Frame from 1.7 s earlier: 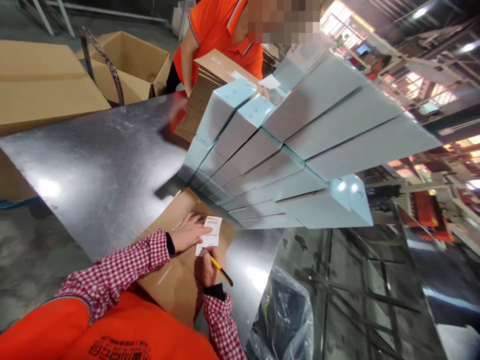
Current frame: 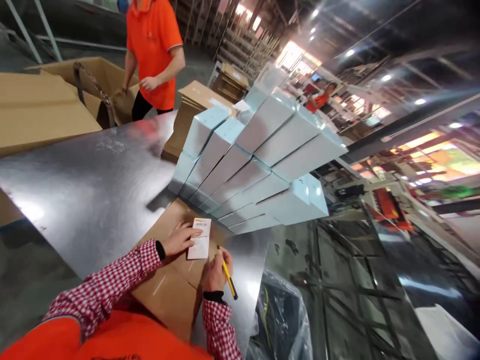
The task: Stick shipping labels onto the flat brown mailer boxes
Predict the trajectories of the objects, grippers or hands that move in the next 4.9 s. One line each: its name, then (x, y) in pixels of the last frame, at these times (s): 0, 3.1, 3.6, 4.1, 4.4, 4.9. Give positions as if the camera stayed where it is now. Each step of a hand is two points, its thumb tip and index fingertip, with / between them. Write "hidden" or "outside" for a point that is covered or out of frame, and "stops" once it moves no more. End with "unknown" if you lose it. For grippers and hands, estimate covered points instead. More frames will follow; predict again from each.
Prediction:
white shipping label: (199, 239) hidden (210, 238) (211, 248) (225, 271) (229, 299)

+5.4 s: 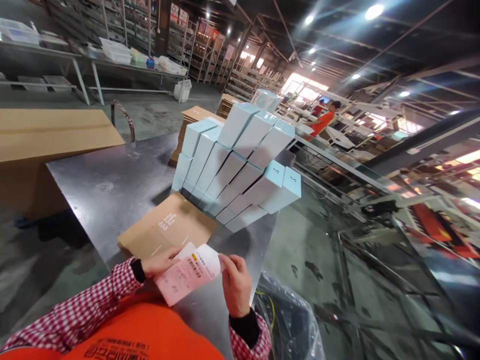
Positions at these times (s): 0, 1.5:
white shipping label: (187, 274) (122, 253)
left hand: (189, 263)/(197, 257) (135, 233)/(142, 240)
right hand: (226, 263)/(218, 256) (139, 243)/(140, 234)

